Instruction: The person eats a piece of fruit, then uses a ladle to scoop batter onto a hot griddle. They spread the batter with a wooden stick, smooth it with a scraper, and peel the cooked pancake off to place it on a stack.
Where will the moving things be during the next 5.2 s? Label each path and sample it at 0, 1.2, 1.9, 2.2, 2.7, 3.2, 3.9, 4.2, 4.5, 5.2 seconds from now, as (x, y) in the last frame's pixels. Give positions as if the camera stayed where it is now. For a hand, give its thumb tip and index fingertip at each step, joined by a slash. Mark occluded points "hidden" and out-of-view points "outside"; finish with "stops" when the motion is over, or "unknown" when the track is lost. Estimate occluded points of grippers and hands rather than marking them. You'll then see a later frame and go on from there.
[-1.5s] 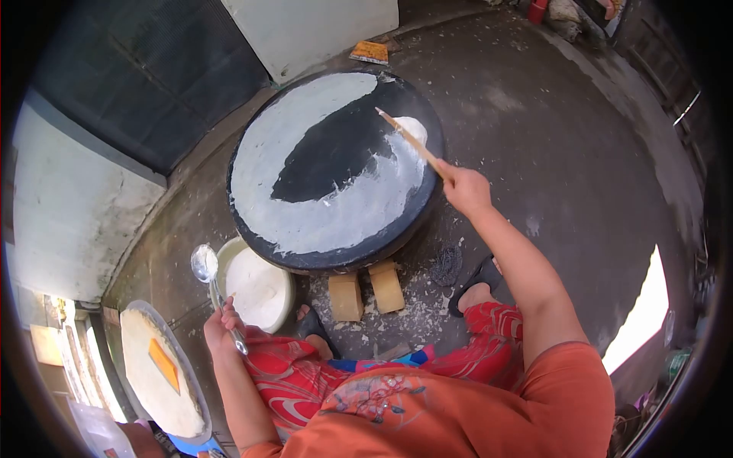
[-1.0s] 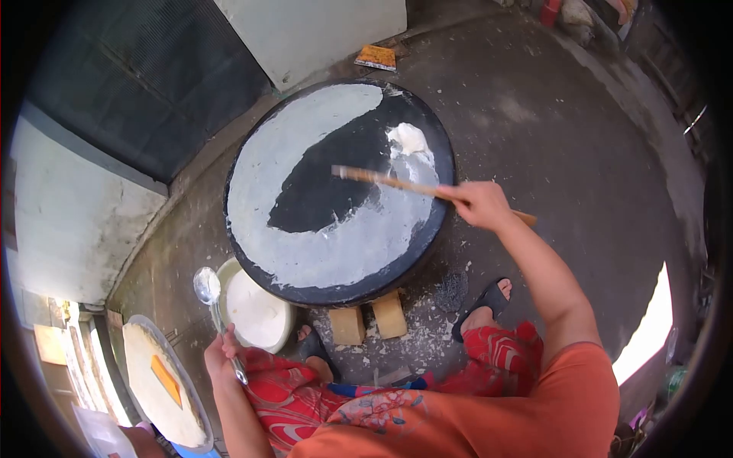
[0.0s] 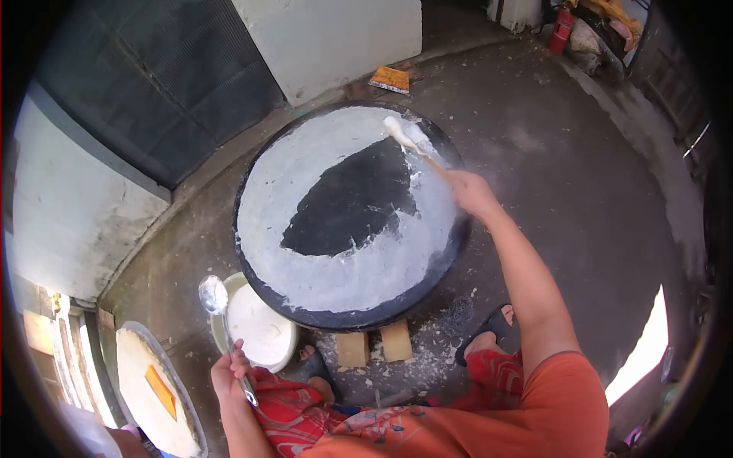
wooden spreading stick: (431, 161) (365, 203) (355, 233) (376, 249) (352, 260) (345, 269) (398, 244) (429, 223) (443, 200) (414, 250)
metal ladle: (226, 330) (218, 353) (215, 357) (213, 359) (213, 359) (213, 358) (214, 355) stops
left hand: (227, 349)/(238, 342) (220, 367)/(231, 361) stops
right hand: (459, 182)/(450, 173) (391, 219)/(387, 212) (376, 243)/(371, 233) (391, 266)/(381, 247) (368, 297)/(361, 275) (385, 298)/(376, 278) (418, 284)/(419, 264) (445, 264)/(448, 244) (464, 228)/(458, 216) (432, 272)/(430, 258)

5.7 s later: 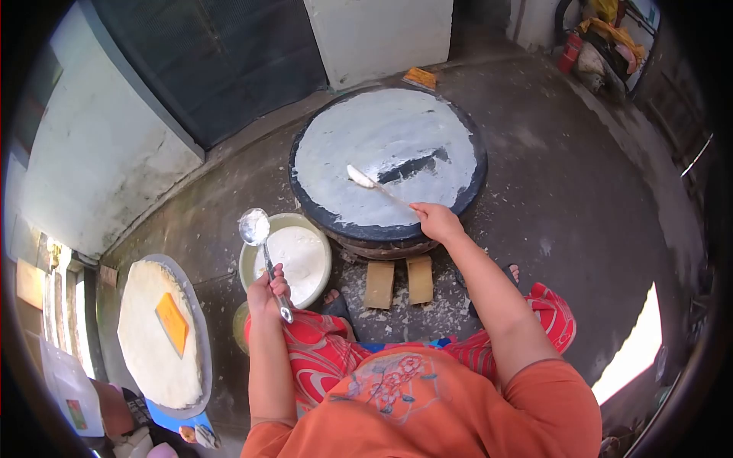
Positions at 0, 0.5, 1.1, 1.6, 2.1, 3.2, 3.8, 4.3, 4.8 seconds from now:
wooden spreading stick: (399, 202) (392, 211) (438, 201) (473, 186) (455, 201) (402, 242) (366, 260) (416, 242) (400, 235)
metal ladle: (267, 260) (267, 262) (265, 264) (269, 261) (284, 255) (363, 227) (263, 233) (269, 285) (282, 279)
left hand: (264, 271)/(278, 266) (264, 273)/(277, 267) (261, 272)/(275, 268) (263, 272)/(277, 267) (275, 271)/(292, 267) (365, 241)/(371, 246) (255, 255)/(276, 248) (260, 288)/(273, 293) (270, 311)/(284, 308)
right hand: (424, 213)/(418, 206) (421, 248)/(411, 227) (450, 239)/(449, 218) (482, 217)/(483, 205) (475, 226)/(471, 216) (413, 256)/(411, 244) (399, 278)/(396, 268) (424, 274)/(426, 261) (420, 291)/(421, 251)

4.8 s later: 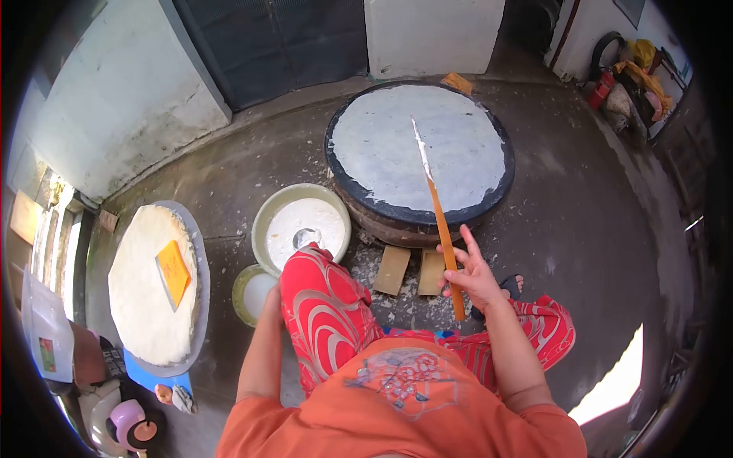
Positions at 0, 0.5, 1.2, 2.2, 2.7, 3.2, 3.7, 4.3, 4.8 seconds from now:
wooden spreading stick: (440, 214) (489, 212) (487, 214) (416, 175) (398, 146) (400, 169) (329, 208) (271, 263) (277, 272)
metal ladle: (304, 244) (305, 266) stops
green plastic brush: (276, 327) (276, 327) (276, 327) (276, 327) (276, 327) (276, 327) (276, 327) (265, 305) (258, 307)
left hand: (283, 275)/(297, 275) (270, 293)/(268, 280) (299, 301)/(281, 277) (303, 294)/(280, 271) (301, 292)/(279, 269) (297, 292)/(277, 269) (266, 288)/(255, 279) (276, 326)/(277, 330) (267, 323)/(275, 327)
right hand: (450, 270)/(455, 234) (489, 250)/(495, 228) (493, 236)/(492, 225) (438, 199)/(432, 190) (413, 175)/(412, 165) (423, 196)/(418, 189) (367, 228)/(361, 215) (287, 257)/(285, 257) (295, 265)/(290, 265)

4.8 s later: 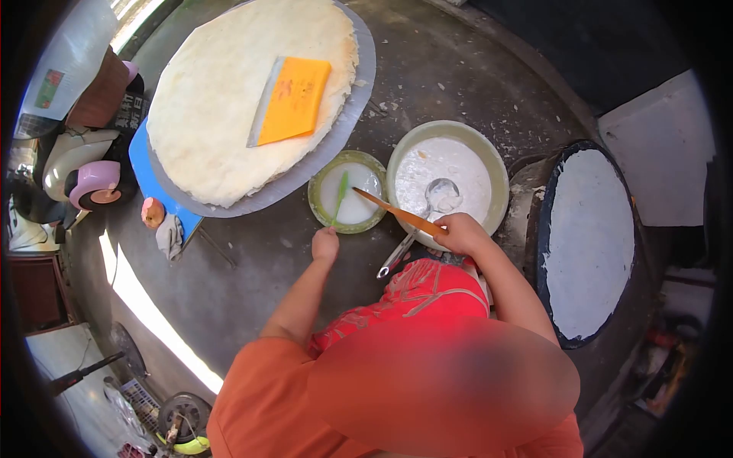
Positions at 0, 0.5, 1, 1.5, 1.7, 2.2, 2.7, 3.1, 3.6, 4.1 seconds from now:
wooden spreading stick: (412, 219) (429, 215) (604, 305) (607, 309) (605, 321) (607, 321) (601, 323) (605, 331) (604, 314) (608, 317)
green plastic brush: (339, 202) (345, 206) (368, 225) stops
left hand: (334, 228)/(335, 235) (339, 232)/(339, 241) (366, 236)/(357, 217) (430, 292)/(434, 258) (466, 327)/(472, 287) (475, 326)/(483, 288) (478, 326)/(486, 289) (474, 323)/(482, 285) (474, 322)/(481, 285) unknown
right hand: (439, 238)/(431, 226) (477, 255)/(466, 237) (587, 335)/(592, 325) (598, 330)/(603, 321) (594, 346)/(597, 336) (593, 350)/(597, 341) (594, 345)/(597, 334) (588, 355)/(596, 345) (593, 339)/(600, 329) (595, 344)/(600, 331)

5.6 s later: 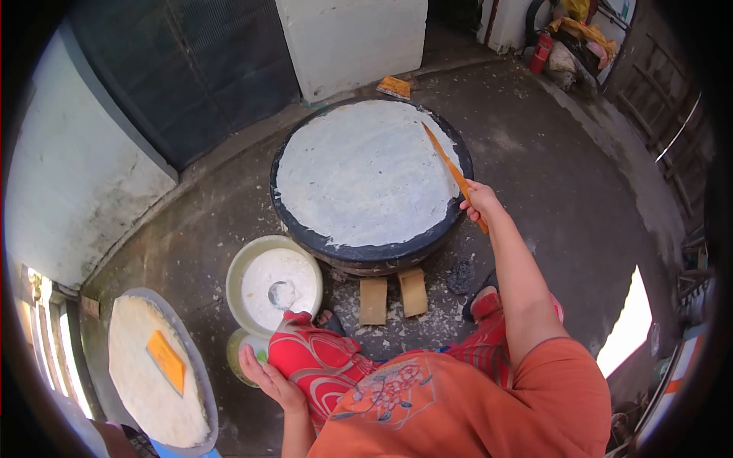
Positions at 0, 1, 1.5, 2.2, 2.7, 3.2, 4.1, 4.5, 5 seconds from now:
wooden spreading stick: (455, 172) (304, 272) (297, 279) stops
orange scraper with metal edge: (165, 361) (165, 361) (160, 357) (147, 349) (345, 266) (485, 179) (421, 97) (347, 91) (282, 232)
left hand: (265, 366)/(249, 349) (251, 370)/(221, 359) (183, 360)/(166, 369) (152, 371)/(155, 375) (303, 337)/(293, 311) (285, 341)/(268, 322) (289, 278)/(276, 268) (281, 270)/(270, 265) (280, 296)/(267, 290)
right hand: (469, 192)/(465, 181) (333, 308)/(324, 284) (382, 323)/(379, 315) (366, 317)/(364, 308) (381, 267)/(382, 247) (493, 177)/(503, 171) (429, 92)/(433, 79) (359, 86)/(352, 74) (280, 220)/(270, 227)

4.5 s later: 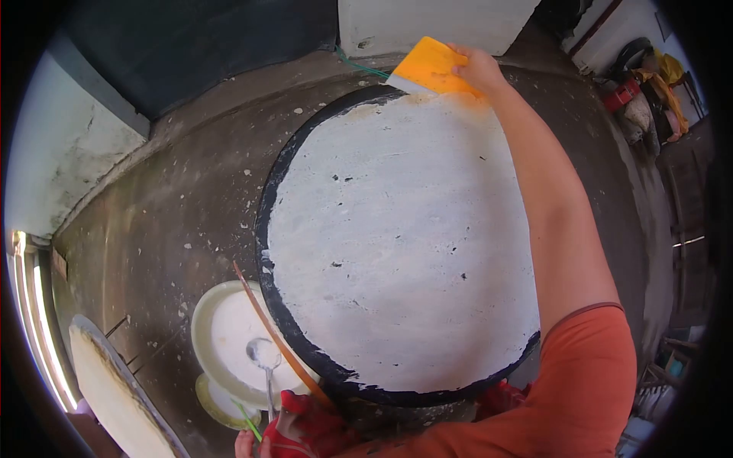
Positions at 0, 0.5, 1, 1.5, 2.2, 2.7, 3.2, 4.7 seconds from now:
orange scraper with metal edge: (433, 71) (273, 392) outside (551, 381) outside outside (530, 441) outside
large thin pancake: (407, 240) (407, 240) (407, 240) (407, 240) (435, 227) (451, 218) (476, 235) (411, 238)
left hand: outside/(266, 439) outside outside outside (395, 383)/(404, 369) (468, 360)/(465, 353) (477, 446)/(489, 444) (290, 382)/(286, 357)
right hand: (455, 70)/(449, 45) (274, 345)/(254, 348) (507, 403)/(516, 384) (540, 355)/(554, 345) (475, 457)/(477, 455) (454, 416)/(456, 412) (524, 395)/(523, 391) outside

